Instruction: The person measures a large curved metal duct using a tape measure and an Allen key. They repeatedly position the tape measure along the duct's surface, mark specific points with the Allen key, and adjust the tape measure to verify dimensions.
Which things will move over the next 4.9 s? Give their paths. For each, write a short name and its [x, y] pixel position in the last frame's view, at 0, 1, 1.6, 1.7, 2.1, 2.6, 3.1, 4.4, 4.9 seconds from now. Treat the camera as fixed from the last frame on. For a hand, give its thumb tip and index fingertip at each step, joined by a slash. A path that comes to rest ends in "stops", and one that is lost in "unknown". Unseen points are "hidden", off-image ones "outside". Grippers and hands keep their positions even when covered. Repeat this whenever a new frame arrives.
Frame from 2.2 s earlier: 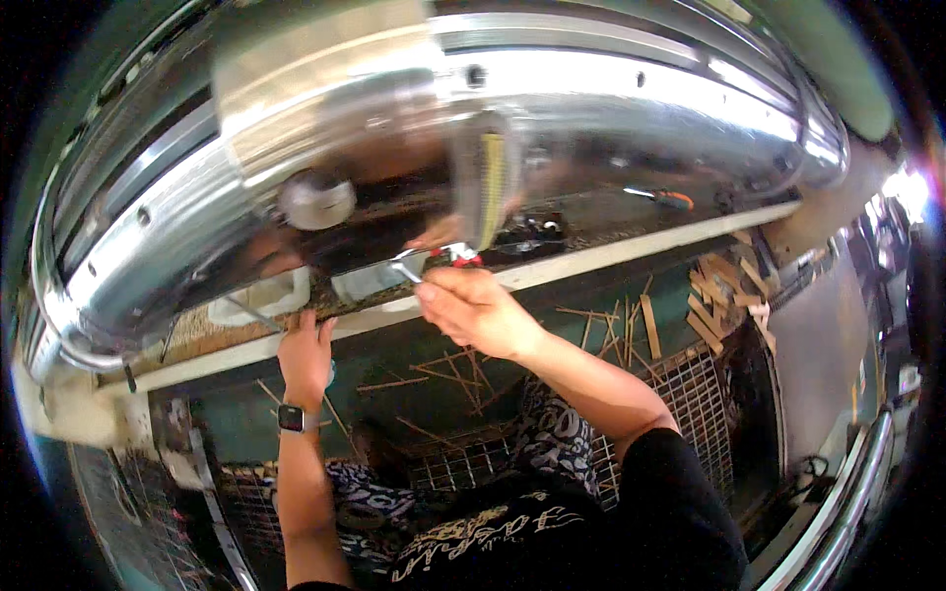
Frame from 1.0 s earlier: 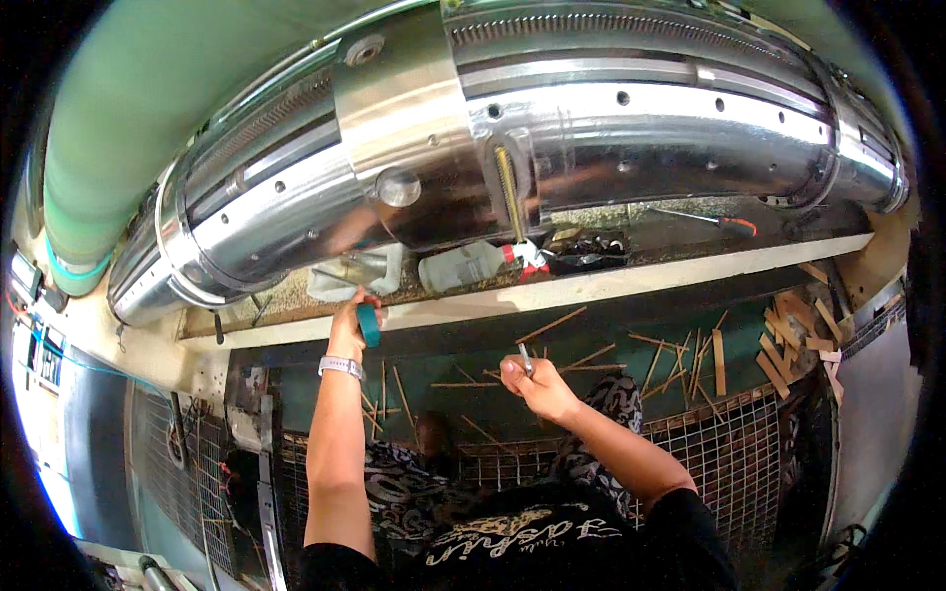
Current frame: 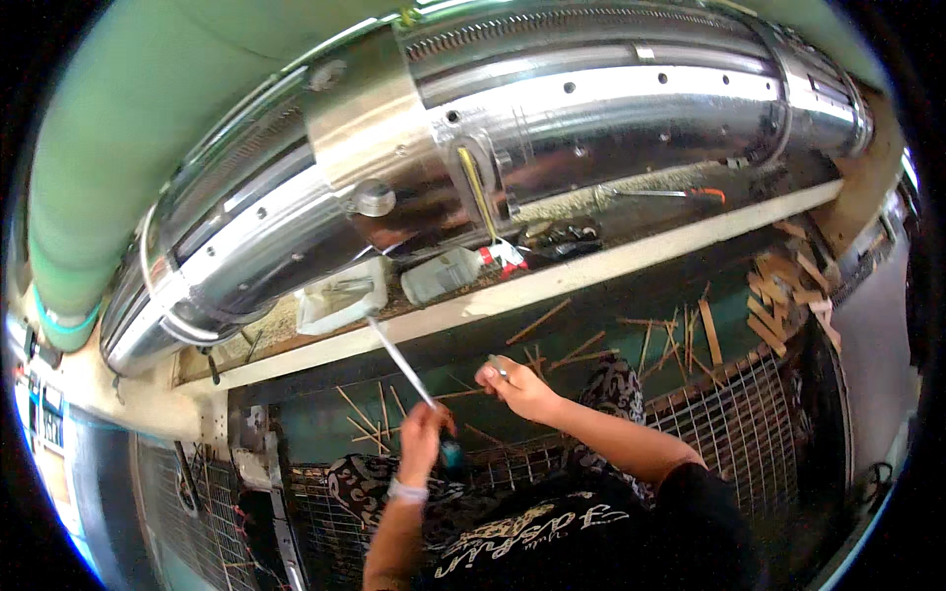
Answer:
teal tape measure: [448, 451] hidden [510, 480] [508, 485] [566, 519] [786, 462] [879, 309] [896, 381] [816, 446]
silver Allen keys: [498, 368] [547, 423] [564, 473] [567, 464] [671, 459] [829, 470] [881, 423] [833, 484] [840, 423]
left hand: [440, 406]/[446, 414] [512, 468]/[555, 419] [558, 484]/[568, 468] [557, 476]/[550, 468] [624, 499]/[599, 511] [796, 452]/[782, 450] [881, 307]/[877, 311] [896, 371]/[891, 375] [822, 411]/[811, 419]
right hand: [486, 369]/[489, 380] [534, 436]/[534, 428] [545, 474]/[542, 468] [551, 466]/[539, 464] [666, 456]/[641, 474] [828, 459]/[821, 471] [881, 418]/[875, 428] [833, 483]/[828, 491] [835, 428]/[833, 437]

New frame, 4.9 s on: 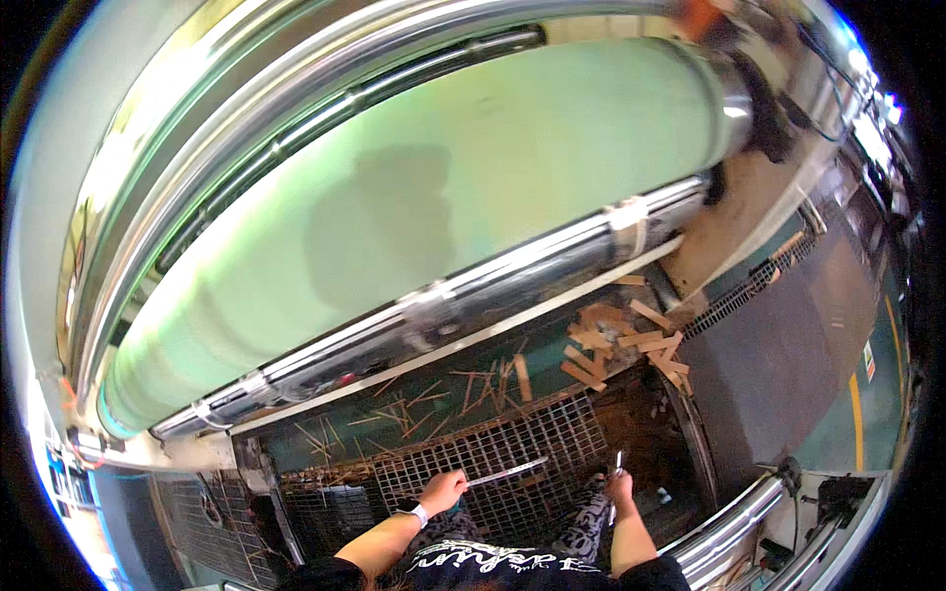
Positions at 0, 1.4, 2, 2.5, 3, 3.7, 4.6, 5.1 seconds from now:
teal tape measure: [457, 499] [364, 393] [366, 393] [372, 390] [350, 379] [309, 429] [294, 440] [303, 435]
silver Allen keys: [618, 465] [413, 356] [415, 352] [499, 313] [472, 317] [458, 330] [438, 342] [438, 342]
left hand: [467, 484]/[461, 485] [369, 374]/[365, 375] [370, 369]/[366, 369] [373, 367]/[371, 366] [349, 379]/[344, 379] [303, 413]/[299, 415] stops
right hand: [610, 468]/[607, 475] [416, 362]/[416, 355] [421, 362]/[423, 356] [497, 302]/[501, 293] [469, 306]/[472, 300] [451, 322]/[463, 307] [434, 334]/[439, 322] [434, 335]/[438, 323]

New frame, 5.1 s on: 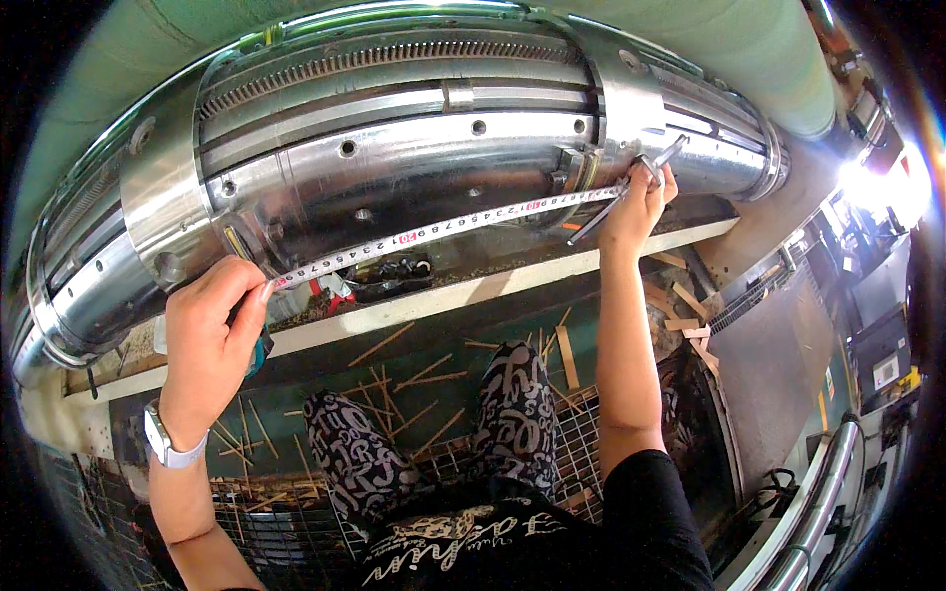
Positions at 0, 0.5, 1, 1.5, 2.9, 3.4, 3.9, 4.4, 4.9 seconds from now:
teal tape measure: [259, 350] [302, 377] [306, 381] [310, 382] [194, 341] [187, 342] [188, 346] [187, 358] [196, 358]
silver Allen keys: [627, 191] [593, 254] [571, 247] [598, 246] [596, 230] [681, 179] [694, 98] [703, 121] [695, 82]
left hand: [261, 288]/[252, 292] [316, 316]/[305, 316] [329, 292]/[342, 325] [344, 304]/[347, 332] [194, 288]/[189, 292] [196, 287]/[187, 294] [199, 286]/[188, 297] [212, 277]/[198, 283] [216, 276]/[204, 281]
right hand: [642, 165]/[636, 158] [586, 248]/[569, 227] [561, 234]/[554, 237] [559, 243]/[549, 244] [577, 248]/[552, 242] [671, 148]/[659, 159] [669, 74]/[676, 100] [679, 78]/[684, 96] [715, 98]/[707, 75]

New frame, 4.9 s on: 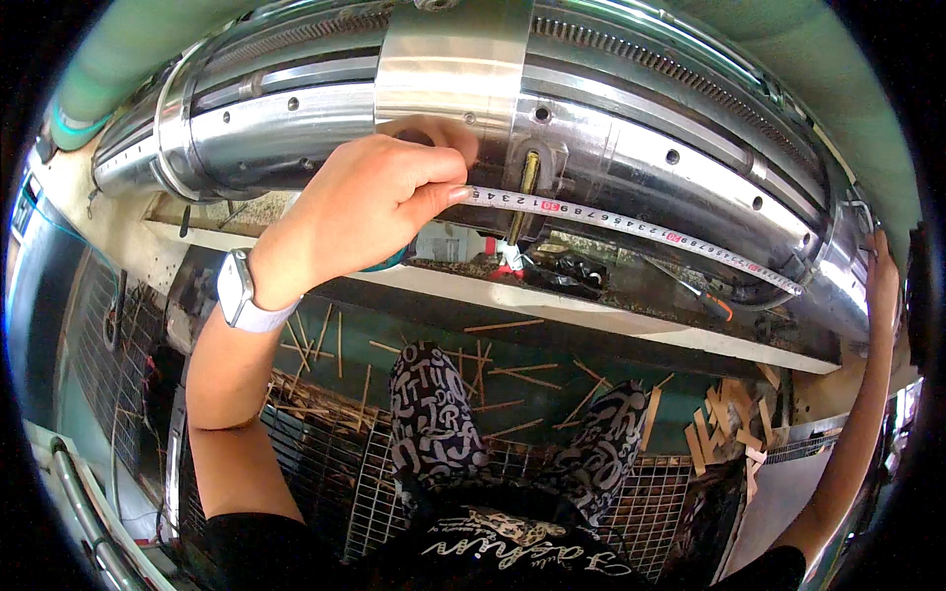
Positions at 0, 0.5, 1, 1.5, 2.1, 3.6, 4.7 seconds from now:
teal tape measure: [387, 260] [394, 240] [386, 236] [387, 241] [401, 253] [421, 258] [425, 258]
silver Allen keys: [868, 229] [876, 211] [852, 280] [857, 259] [863, 289] [868, 232] [869, 230]
left hand: [467, 188]/[444, 184] [453, 181]/[433, 186] [440, 180]/[427, 186] [446, 183]/[429, 186] [472, 183]/[459, 185] [495, 184]/[471, 180] [498, 184]/[470, 182]
right hand: [877, 252]/[878, 227] [882, 236]/[881, 217] [857, 227]/[853, 251] [857, 202]/[852, 226] [860, 232]/[855, 240] [871, 251]/[871, 230] [871, 246]/[872, 228]

